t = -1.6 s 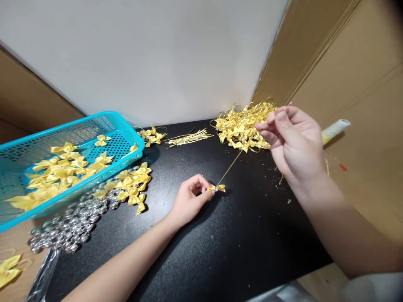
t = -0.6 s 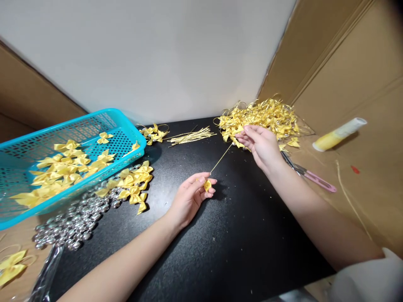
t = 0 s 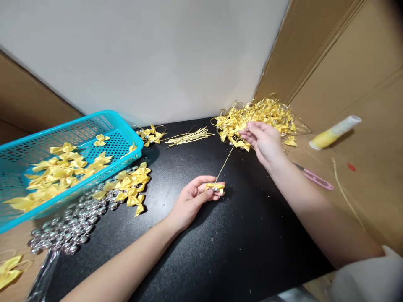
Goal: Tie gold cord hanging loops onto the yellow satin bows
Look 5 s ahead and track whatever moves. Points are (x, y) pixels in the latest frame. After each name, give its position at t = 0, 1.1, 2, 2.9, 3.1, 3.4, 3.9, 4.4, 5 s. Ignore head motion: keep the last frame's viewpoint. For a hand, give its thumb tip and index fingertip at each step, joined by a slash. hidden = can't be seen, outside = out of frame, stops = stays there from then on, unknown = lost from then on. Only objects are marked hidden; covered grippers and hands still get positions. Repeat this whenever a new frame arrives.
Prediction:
yellow satin bow with silver bell: (216, 187) hidden hidden (221, 224) (214, 222) stops
thin gold cord: (225, 164) (221, 194) (207, 186) (194, 175) (201, 202) stops
gold cord piece: hidden hidden hidden hidden hidden hidden (173, 142) (188, 160) (198, 162)
left hand: (215, 190)/(215, 181) (233, 235)/(232, 238) (223, 226)/(221, 228) (219, 218)/(215, 204) (201, 191)/(199, 181) (190, 177)/(187, 172) (166, 152)/(166, 141) (187, 164)/(187, 167) (190, 165)/(191, 174)
right hand: (247, 124)/(248, 125) (211, 157)/(211, 159) (209, 167)/(201, 160) (180, 138)/(181, 141) (180, 141)/(179, 140) (180, 139)/(181, 141) (179, 136)/(180, 143) (193, 162)/(192, 164) (209, 170)/(208, 176)

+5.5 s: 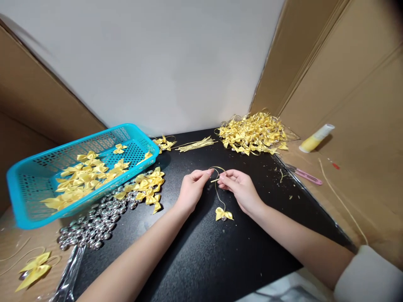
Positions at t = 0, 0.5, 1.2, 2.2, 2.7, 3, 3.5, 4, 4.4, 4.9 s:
yellow satin bow with silver bell: (224, 215) (224, 215) (224, 215) (224, 215) (224, 215) (224, 215) (224, 215) (224, 215) (231, 216) (236, 218)
thin gold cord: (217, 193) (217, 193) (217, 193) (217, 193) (217, 193) (217, 193) (217, 193) (217, 193) (217, 193) (221, 179)
gold cord piece: (218, 169) (221, 173) (220, 180) (219, 178) (220, 180) (220, 181) (222, 188) (227, 186) (228, 187) (238, 180)
left hand: (213, 171)/(214, 172) (216, 177)/(219, 176) (211, 189)/(216, 189) (216, 174)/(214, 172) (219, 178)/(215, 177) (220, 179)/(215, 179) (220, 183)/(217, 180) (219, 213)/(218, 209) (226, 217)/(224, 212) (227, 214)/(226, 214)
right hand: (219, 176)/(221, 178) (219, 184)/(224, 185) (225, 182)/(227, 183) (225, 182)/(227, 182) (226, 182)/(227, 183) (225, 182)/(226, 182) (224, 182)/(223, 186) (226, 179)/(224, 184) (225, 180)/(225, 184) (236, 181)/(236, 184)

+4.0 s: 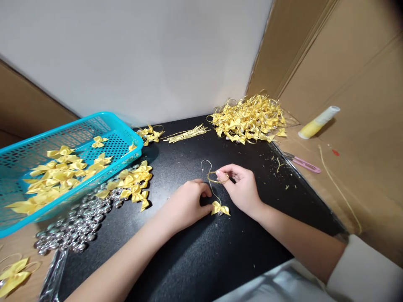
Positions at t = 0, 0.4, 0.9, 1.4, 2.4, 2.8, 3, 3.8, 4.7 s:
yellow satin bow with silver bell: (220, 209) (224, 209) (228, 211) (228, 208) (215, 180) stops
thin gold cord: (209, 178) (209, 178) (212, 175) (213, 175) (208, 161) stops
gold cord piece: (220, 180) (220, 180) (231, 173) (236, 197) (225, 191) (227, 191) (227, 192) (218, 193) (217, 181)
left hand: (212, 207)/(211, 202) (219, 210)/(217, 206) (220, 208)/(219, 207) (225, 206)/(222, 210) (216, 182)/(209, 181) (219, 187)/(212, 184) (219, 188)/(212, 187) (215, 185)/(208, 185) (210, 188)/(205, 191)
right hand: (218, 172)/(216, 177) (217, 173)/(217, 177) (228, 174)/(229, 177) (227, 198)/(231, 200) (222, 181)/(221, 184) (221, 181)/(220, 185) (220, 182)/(220, 186) (221, 182)/(223, 186) (222, 186)/(220, 190)

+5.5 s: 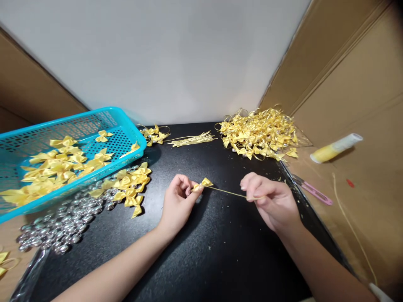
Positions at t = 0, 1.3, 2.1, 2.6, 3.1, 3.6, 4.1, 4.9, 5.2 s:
yellow satin bow with silver bell: (203, 185) (191, 168) (215, 210) (217, 204) (213, 191) (213, 194) (214, 195) stops
gold cord piece: (228, 193) (216, 187) (227, 177) (229, 178) (219, 198) (219, 201) (219, 201) (200, 193) (200, 189)
left hand: (203, 187)/(188, 189) (190, 172)/(189, 170) (214, 215)/(213, 211) (217, 210)/(220, 205) (211, 194)/(209, 185) (215, 198)/(213, 192) (215, 199)/(215, 194) (216, 201)/(213, 198) (216, 200)/(216, 197)
right hand: (258, 201)/(257, 199) (245, 200)/(248, 199) (230, 137)/(234, 134) (231, 141)/(234, 140) (221, 195)/(222, 199) (222, 197)/(221, 201) (220, 196)/(220, 201) (223, 198)/(222, 205) (222, 197)/(223, 204)

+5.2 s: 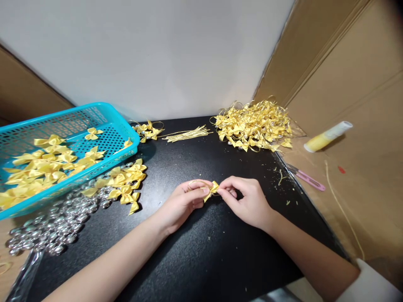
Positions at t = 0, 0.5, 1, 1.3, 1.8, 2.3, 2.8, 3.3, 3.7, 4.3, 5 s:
gold cord piece: (196, 182) (197, 181) (196, 183) (196, 185) (195, 189) (194, 188) (195, 190) (196, 190) (198, 190) (198, 187) (215, 202)
left hand: (213, 191)/(213, 189) (213, 191)/(212, 191) (213, 192)/(212, 191) (213, 193)/(211, 189) (212, 193)/(208, 193) (213, 193)/(210, 192) (213, 194)/(209, 193) (214, 195)/(210, 193) (216, 194)/(209, 191) (211, 190)/(205, 187) (211, 191)/(203, 193)
right hand: (220, 189)/(220, 196) (219, 189)/(220, 195) (221, 189)/(220, 197) (220, 190)/(220, 197) (219, 190)/(220, 197) (221, 191)/(220, 198) (220, 190)/(222, 197) (220, 192)/(219, 200) (215, 193)/(216, 199) (218, 188)/(217, 194) (213, 191)/(212, 191)

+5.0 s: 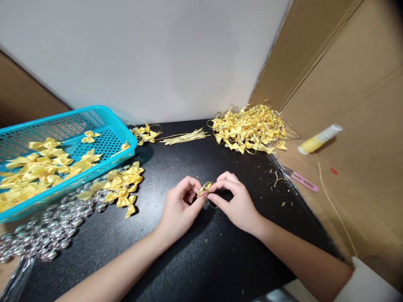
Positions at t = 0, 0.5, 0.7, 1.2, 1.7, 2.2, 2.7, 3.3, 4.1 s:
yellow satin bow with silver bell: (205, 189) (204, 187) (200, 184) (201, 184) (205, 183) (209, 184) stops
gold cord piece: (212, 204) (225, 180) (233, 177) (238, 172) (228, 184) (203, 173) (206, 175) (209, 184) (204, 176)
left hand: (208, 194)/(201, 196) (207, 190)/(198, 189) (205, 187)/(196, 186) (203, 188)/(198, 187) (206, 186)/(201, 187) (211, 193)/(206, 188) (209, 193)/(208, 191) (208, 195)/(207, 196) (207, 192)/(203, 195)
right hand: (210, 193)/(209, 194) (243, 174)/(244, 179) (272, 161)/(270, 165) (279, 159)/(284, 156) (255, 176)/(256, 172) (216, 194)/(211, 194) (213, 198)/(215, 200) (213, 196)/(216, 199) (212, 193)/(214, 196)

